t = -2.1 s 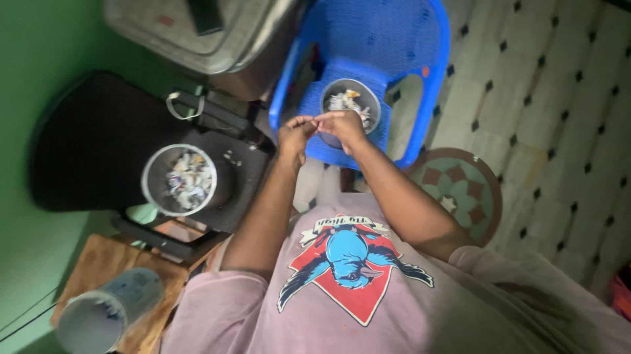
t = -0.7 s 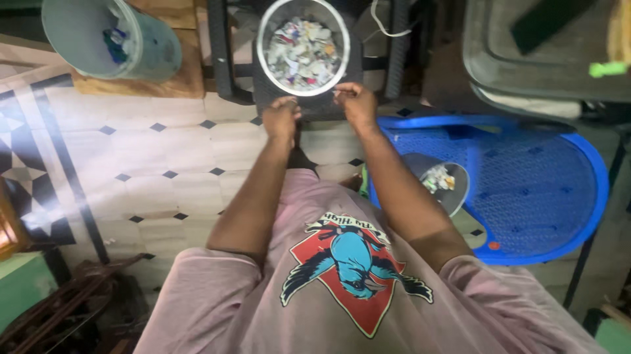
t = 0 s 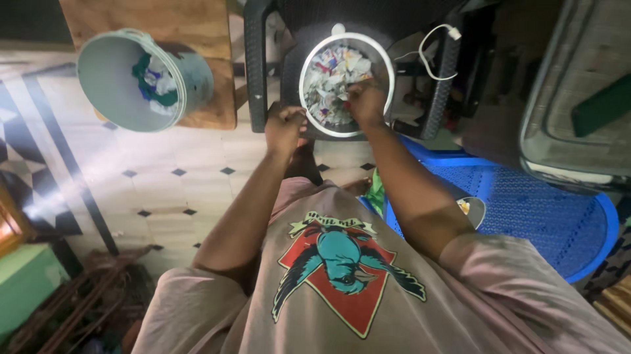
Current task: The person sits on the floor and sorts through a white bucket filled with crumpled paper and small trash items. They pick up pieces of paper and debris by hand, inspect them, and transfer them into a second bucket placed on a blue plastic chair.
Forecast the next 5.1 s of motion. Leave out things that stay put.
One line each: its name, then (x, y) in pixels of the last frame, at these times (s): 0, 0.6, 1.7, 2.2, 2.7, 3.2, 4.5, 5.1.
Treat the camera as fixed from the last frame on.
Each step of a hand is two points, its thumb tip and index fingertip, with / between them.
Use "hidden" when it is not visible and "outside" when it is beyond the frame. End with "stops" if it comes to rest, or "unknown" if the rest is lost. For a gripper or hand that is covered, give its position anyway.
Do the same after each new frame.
crumpled white printed paper: (344, 94) (334, 87) (374, 101) (470, 160) hidden hidden hidden hidden
small red and white scrap: hidden hidden hidden hidden hidden hidden (366, 89) (308, 148)
left hand: (301, 118)/(304, 114) (323, 88)/(319, 77) (367, 103)/(370, 98) (476, 158)/(476, 156) (450, 151)/(442, 130) (378, 115)/(381, 111) (332, 115)/(335, 113) (301, 155)/(301, 145)
right hand: (353, 90)/(352, 91) (344, 85)/(346, 79) (378, 104)/(377, 98) (478, 161)/(477, 155) (474, 173)/(480, 164) (407, 121)/(403, 111) (372, 96)/(373, 87) (312, 153)/(307, 139)

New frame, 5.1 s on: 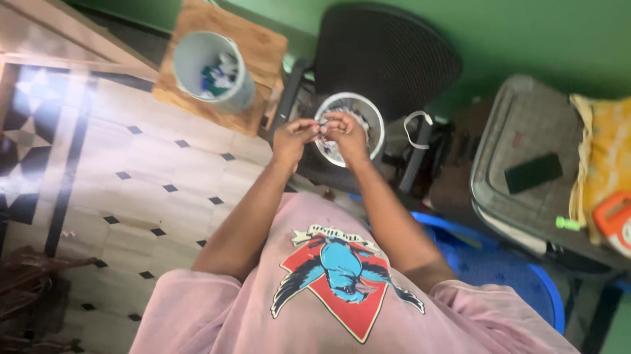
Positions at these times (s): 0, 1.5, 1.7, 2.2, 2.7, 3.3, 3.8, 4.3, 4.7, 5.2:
small crumpled white paper: hidden hidden (365, 107) (385, 122) (364, 133) (407, 191) hidden hidden hidden hidden
left hand: (315, 127)/(317, 122) (338, 103)/(340, 102) (331, 105)/(334, 104) (378, 137)/(383, 115) (360, 130)/(363, 128) (405, 185)/(406, 182) (375, 156)/(377, 155) (318, 120)/(320, 120) (306, 94)/(308, 95) (317, 115)/(319, 113)
right hand: (325, 129)/(324, 117) (351, 112)/(350, 107) (362, 108)/(366, 101) (391, 126)/(385, 118) (369, 134)/(370, 130) (411, 201)/(413, 196) (402, 209)/(403, 203) (361, 141)/(356, 136) (334, 112)/(331, 108) (318, 122)/(325, 111)

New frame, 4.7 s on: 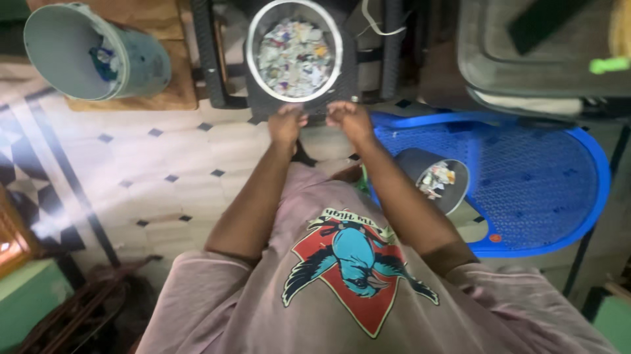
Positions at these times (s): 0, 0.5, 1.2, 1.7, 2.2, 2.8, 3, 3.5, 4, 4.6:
crumpled off-white paper piece: hidden hidden (328, 81) (325, 93) (340, 101) (411, 128) (432, 141) hidden hidden hidden
left hand: (299, 106)/(301, 106) (319, 122)/(320, 117) (307, 106)/(304, 94) (306, 101)/(308, 88) (330, 104)/(330, 92) (407, 122)/(413, 117) (430, 138)/(439, 134) (488, 137)/(493, 151) (390, 110)/(391, 113) (274, 103)/(280, 98)
right hand: (335, 110)/(330, 107) (322, 119)/(325, 105) (332, 87)/(334, 71) (338, 94)/(337, 79) (355, 105)/(353, 94) (418, 133)/(421, 127) (456, 148)/(457, 142) (477, 173)/(478, 166) (431, 150)/(426, 146) (325, 92)/(319, 90)

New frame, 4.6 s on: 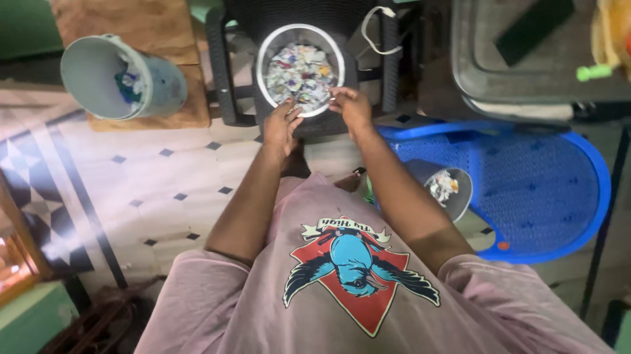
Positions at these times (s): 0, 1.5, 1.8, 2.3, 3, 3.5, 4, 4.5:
crumpled white newspaper piece: hidden (327, 95) (351, 107) (453, 149) hidden hidden hidden hidden
left hand: (287, 104)/(293, 100) (323, 110)/(324, 89) (353, 122)/(354, 95) (454, 145)/(453, 140) (453, 134)/(452, 132) (370, 105)/(372, 106) (309, 107)/(311, 106) (313, 127)/(318, 127)
right hand: (336, 93)/(330, 92) (341, 100)/(339, 88) (368, 111)/(361, 101) (458, 147)/(457, 141) (480, 162)/(485, 156) (409, 120)/(405, 115) (349, 106)/(345, 104) (340, 105)/(342, 99)

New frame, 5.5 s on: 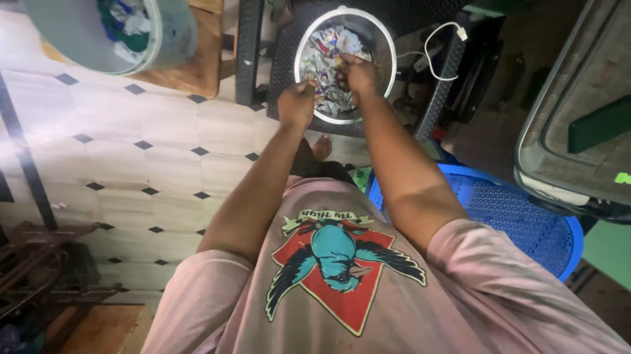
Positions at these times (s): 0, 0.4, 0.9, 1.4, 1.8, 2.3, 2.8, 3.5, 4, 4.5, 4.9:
yellow cloth strip: (340, 67) (353, 70) (383, 116) (356, 130) (296, 128) (267, 94) (117, 15) stops
crumpled white and purple paper: hidden hidden hidden hidden hidden hidden hidden hidden (366, 32) (369, 58) (427, 103)
left hand: (313, 82)/(318, 82) (332, 84)/(333, 65) (367, 125)/(367, 112) (328, 138)/(337, 131) (299, 125)/(303, 118) (273, 100)/(247, 86) (331, 46)/(338, 44) (339, 43)/(340, 45) (319, 46)/(324, 47) (363, 74)/(353, 32) (424, 103)/(430, 92)
right hand: (343, 66)/(339, 55) (366, 79)/(361, 65) (420, 118)/(421, 107) (398, 123)/(402, 111) (321, 130)/(313, 121) (309, 96)/(305, 74) (347, 49)/(340, 40) (362, 33)/outside (370, 35)/(375, 27) (392, 64)/(385, 54) (444, 106)/(432, 99)

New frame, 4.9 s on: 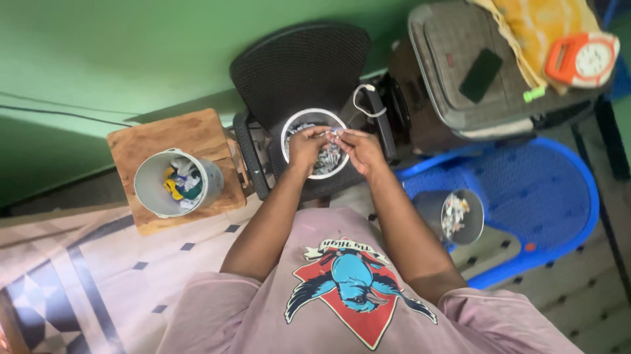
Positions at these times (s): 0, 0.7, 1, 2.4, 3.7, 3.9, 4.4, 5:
crumpled white and purple paper: (333, 135) (419, 151) (452, 180) hidden hidden hidden hidden hidden
crumpled white paper piece: hidden hidden hidden hidden (282, 112) (279, 123) (336, 111) (440, 138)
left hand: (330, 135)/(332, 129) (420, 149)/(417, 147) (449, 180)/(451, 178) (285, 137)/(290, 133) (273, 133)/(266, 119) (274, 129)/(270, 116) (333, 112)/(333, 112) (430, 137)/(436, 135)
right hand: (342, 132)/(336, 132) (423, 154)/(419, 151) (450, 177)/(450, 178) (293, 134)/(289, 133) (290, 115)/(289, 109) (294, 122)/(287, 118) (337, 114)/(338, 108) (443, 140)/(446, 134)

